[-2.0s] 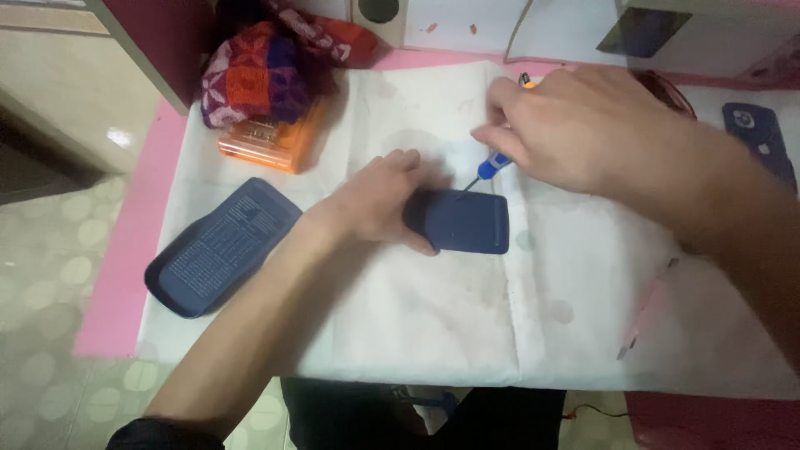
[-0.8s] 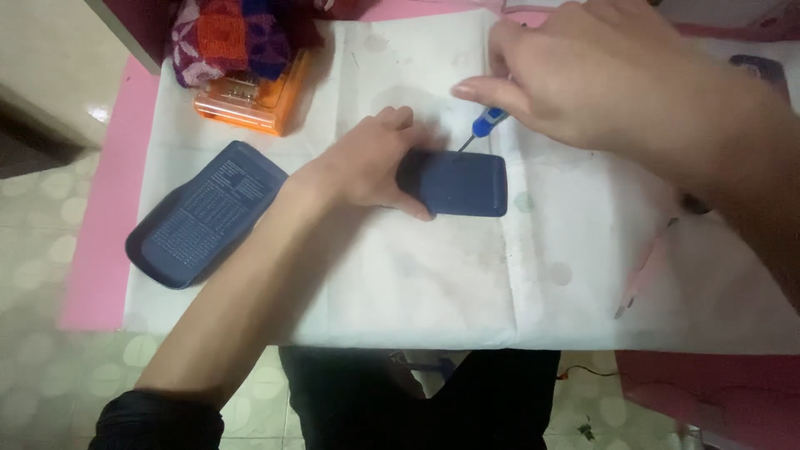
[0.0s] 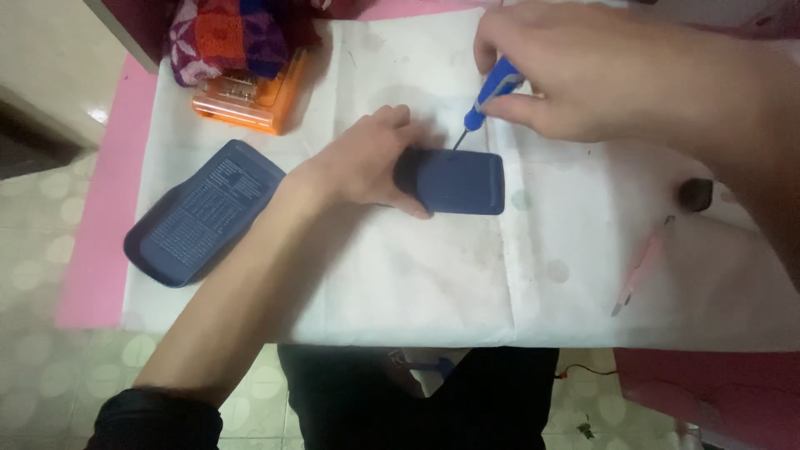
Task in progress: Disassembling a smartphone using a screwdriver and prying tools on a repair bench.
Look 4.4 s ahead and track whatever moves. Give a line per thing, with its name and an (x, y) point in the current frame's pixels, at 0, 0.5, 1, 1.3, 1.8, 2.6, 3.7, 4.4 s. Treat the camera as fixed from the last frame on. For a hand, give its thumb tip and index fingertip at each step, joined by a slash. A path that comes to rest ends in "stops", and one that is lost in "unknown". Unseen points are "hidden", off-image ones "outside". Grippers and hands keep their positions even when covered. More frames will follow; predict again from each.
blue screwdriver with grey cap: (489, 96) (485, 107) (466, 84) (482, 71) (488, 77) (489, 84) (569, 69) (561, 50)
left hand: (423, 221)/(439, 147) (424, 220)/(440, 149) (435, 171)/(435, 130) (464, 132)/(464, 114) (479, 108)/(494, 76) (490, 124)/(487, 115) (440, 159)/(443, 145) (451, 161)/(456, 139)
right hand: (488, 107)/(500, 60) (475, 95)/(501, 67) (445, 78)/(478, 6) (480, 51)/(493, 7) (499, 44)/(517, 3) (466, 67)/(498, 23) (599, 7)/(615, 13) (544, 32)/(555, 20)

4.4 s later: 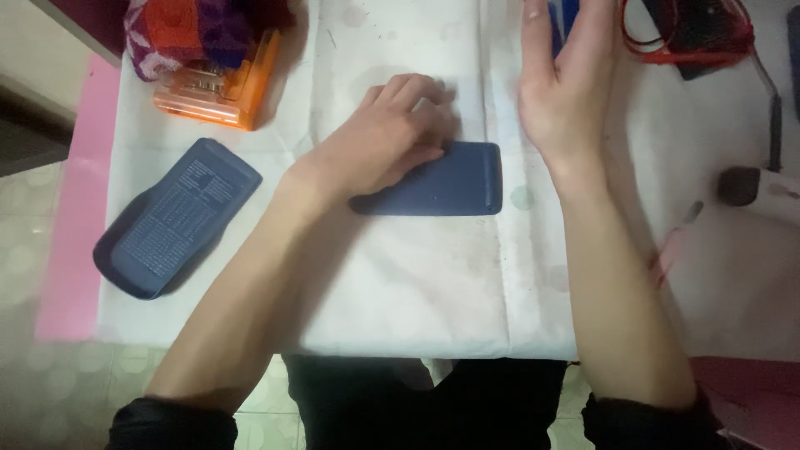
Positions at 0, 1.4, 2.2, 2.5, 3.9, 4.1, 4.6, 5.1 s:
blue screwdriver with grey cap: (561, 19) (542, 65) (535, 60) (528, 63) (531, 102) (549, 85) (540, 96) (542, 96)
left hand: (439, 154)/(444, 129) (382, 74)/(385, 74) (466, 206)/(474, 146) stops
right hand: outside outside/(583, 4) outside/(558, 28) (569, 1)/(550, 29) (512, 89)/(587, 33) (540, 98)/(567, 47) (522, 68)/(558, 13) (526, 61)/(583, 57)

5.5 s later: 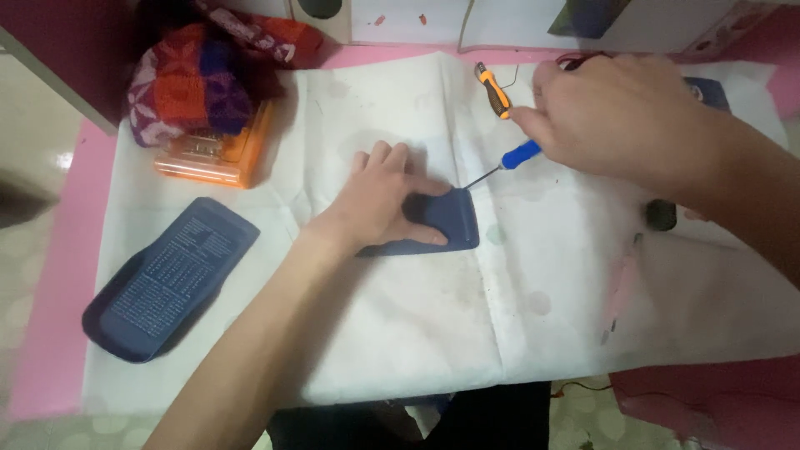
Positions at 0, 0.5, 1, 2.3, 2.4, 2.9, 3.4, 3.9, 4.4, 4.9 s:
blue screwdriver with grey cap: (525, 151) (509, 140) (497, 118) (508, 140) (512, 147) (513, 138) (509, 127) (495, 124) (494, 134) (501, 144)
left hand: (446, 245)/(448, 194) (445, 248)/(451, 195) (444, 248)/(451, 192) (505, 161)/(503, 139) (515, 167)/(507, 140) (515, 165)/(508, 129) (517, 165)/(516, 151) (504, 156)/(497, 132) (507, 162)/(499, 151) (508, 168)/(511, 144)
right hand: (516, 114)/(552, 109) (492, 103)/(535, 115) (485, 116)/(486, 92) (481, 108)/(526, 99) (494, 103)/(534, 109) (504, 109)/(561, 99) (505, 134)/(519, 92) (486, 125)/(525, 86) (486, 131)/(528, 101) (492, 139)/(507, 130)

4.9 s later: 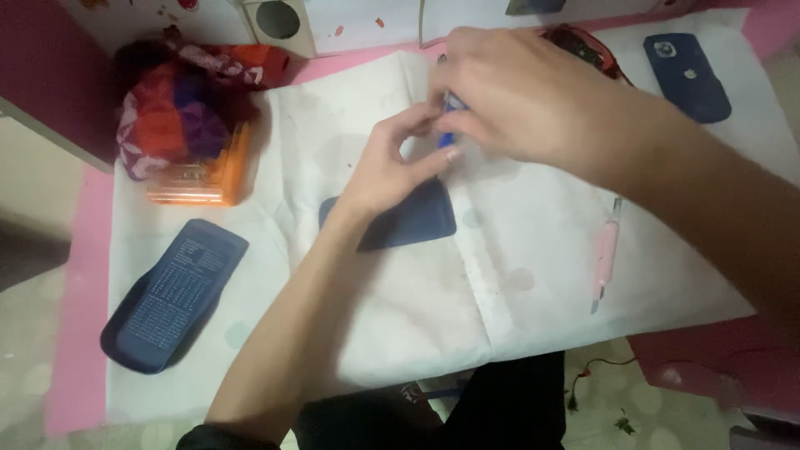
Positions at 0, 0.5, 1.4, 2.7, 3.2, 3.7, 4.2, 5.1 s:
blue screwdriver with grey cap: (448, 127) (437, 124) (444, 127) (537, 64) (555, 107) (537, 122) (540, 141) (527, 153)
left hand: (458, 150)/(459, 126) (453, 139)/(438, 121) (453, 144)/(461, 132) (435, 178)/(427, 175) (433, 170)/(432, 184) (426, 170)/(428, 178) (425, 171)/(425, 162) (354, 131)/(348, 121)
right hand: (437, 124)/(452, 113) (446, 116)/(452, 97) (445, 134)/(459, 96) (522, 33)/(570, 41) (549, 102)/(565, 71) (542, 114)/(545, 88) (541, 141)/(544, 109) (525, 154)/(530, 131)

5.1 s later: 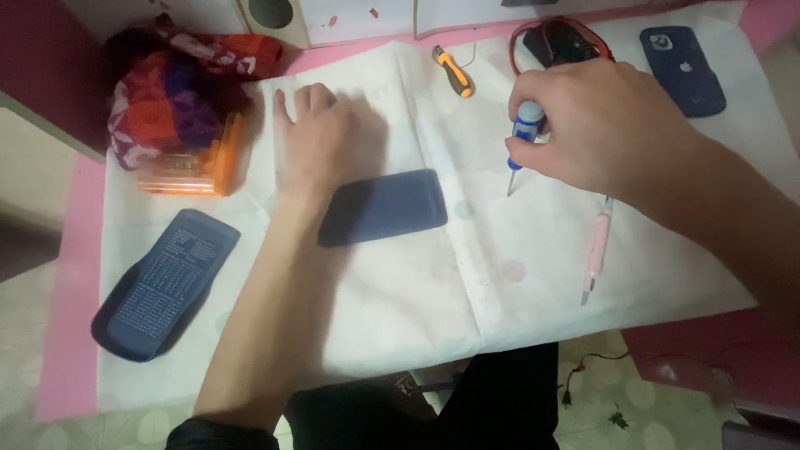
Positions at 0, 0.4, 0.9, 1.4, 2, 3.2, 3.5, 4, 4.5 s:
blue screwdriver with grey cap: (521, 143) (537, 151) (500, 163) (484, 170) (480, 162) (453, 187) (463, 191) (441, 193) (458, 178)
left hand: (349, 120)/(343, 111) (332, 97)/(327, 84) (415, 211)/(432, 191) (417, 210)/(433, 194) (413, 212)/(430, 192) (417, 214)/(439, 185) (421, 213)/(444, 182) (419, 209)/(440, 189) (421, 207)/(453, 184)
right hand: (520, 144)/(525, 121) (532, 159)/(563, 127) (505, 133)/(526, 134) (485, 141)/(505, 141) (477, 138)/(510, 134) (443, 166)/(496, 142) (467, 188)/(494, 173) (454, 196)/(467, 174) (448, 181)/(477, 159)

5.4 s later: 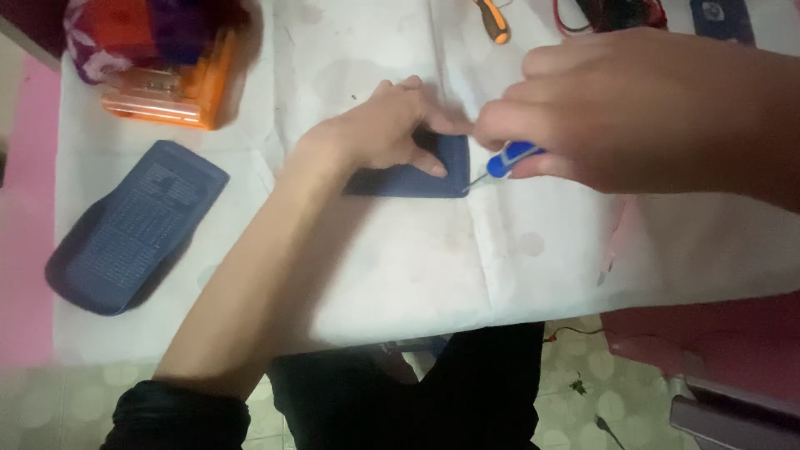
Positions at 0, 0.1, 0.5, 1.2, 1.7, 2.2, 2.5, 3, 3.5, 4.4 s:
blue screwdriver with grey cap: (512, 156) (505, 167) (504, 150) (509, 147) (530, 136) (521, 164) (499, 152) (512, 158) (509, 163) (514, 182)
dark blue calculator body: (400, 169) (397, 168) (401, 168) (404, 168) (407, 160) (401, 211) (407, 195) (407, 189) (402, 171) (404, 168)
left hand: (442, 173)/(481, 143) (440, 175)/(479, 144) (442, 174)/(487, 134) (485, 182)/(505, 154) (535, 172)/(548, 149) (476, 191)/(478, 137) (425, 229)/(406, 168) (419, 228)/(405, 165) (415, 218)/(417, 168) (505, 190)/(515, 177)
right hand: (522, 177)/(507, 143) (515, 185)/(507, 151) (505, 110)/(511, 86) (517, 153)/(528, 122) (549, 126)/(588, 66) (651, 232)/(529, 123) (541, 133)/(557, 119) (519, 172)/(571, 144) (510, 176)/(544, 140) (570, 168)/(543, 168)

